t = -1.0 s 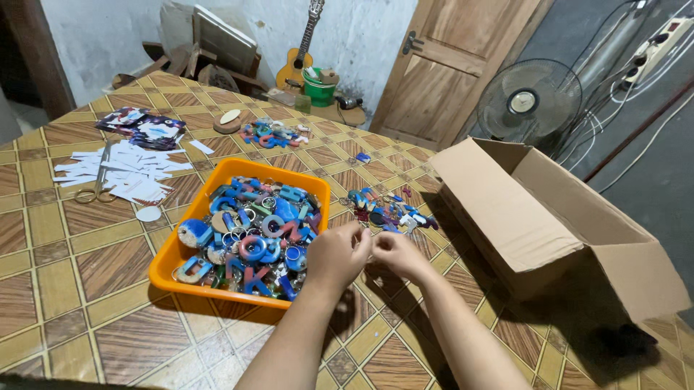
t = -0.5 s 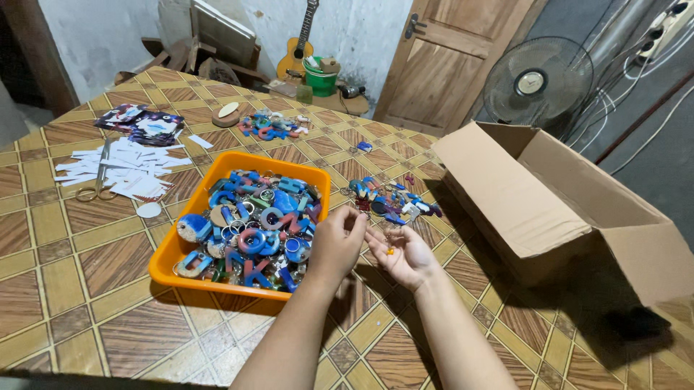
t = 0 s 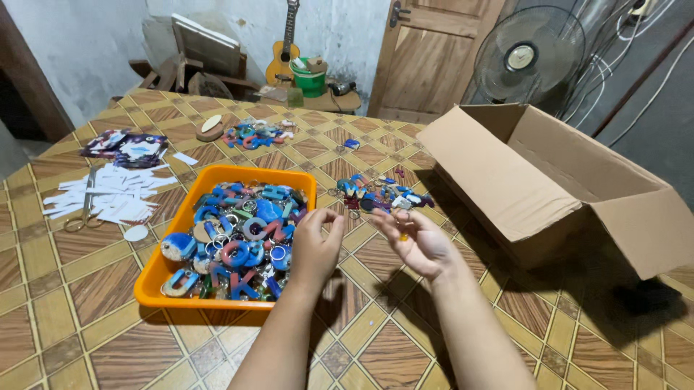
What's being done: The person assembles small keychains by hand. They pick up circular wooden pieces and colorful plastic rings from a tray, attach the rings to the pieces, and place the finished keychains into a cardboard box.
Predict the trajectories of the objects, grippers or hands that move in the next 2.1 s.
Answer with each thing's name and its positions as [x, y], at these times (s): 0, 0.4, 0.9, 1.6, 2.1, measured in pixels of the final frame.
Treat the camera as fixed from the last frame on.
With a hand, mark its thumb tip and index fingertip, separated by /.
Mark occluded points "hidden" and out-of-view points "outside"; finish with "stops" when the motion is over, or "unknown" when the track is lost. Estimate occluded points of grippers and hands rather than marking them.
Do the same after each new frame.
small dark blue charm keychain: hidden [412, 236] [412, 236] [420, 220] [469, 195]
left hand: [342, 220]/[341, 224] [350, 223]/[349, 227] [359, 224]/[357, 238] [369, 233]/[365, 243] [377, 241]/[370, 251]
right hand: [399, 217]/[399, 216] [452, 234]/[446, 234] [539, 163]/[533, 158] [414, 229]/[414, 219] [464, 201]/[466, 191]

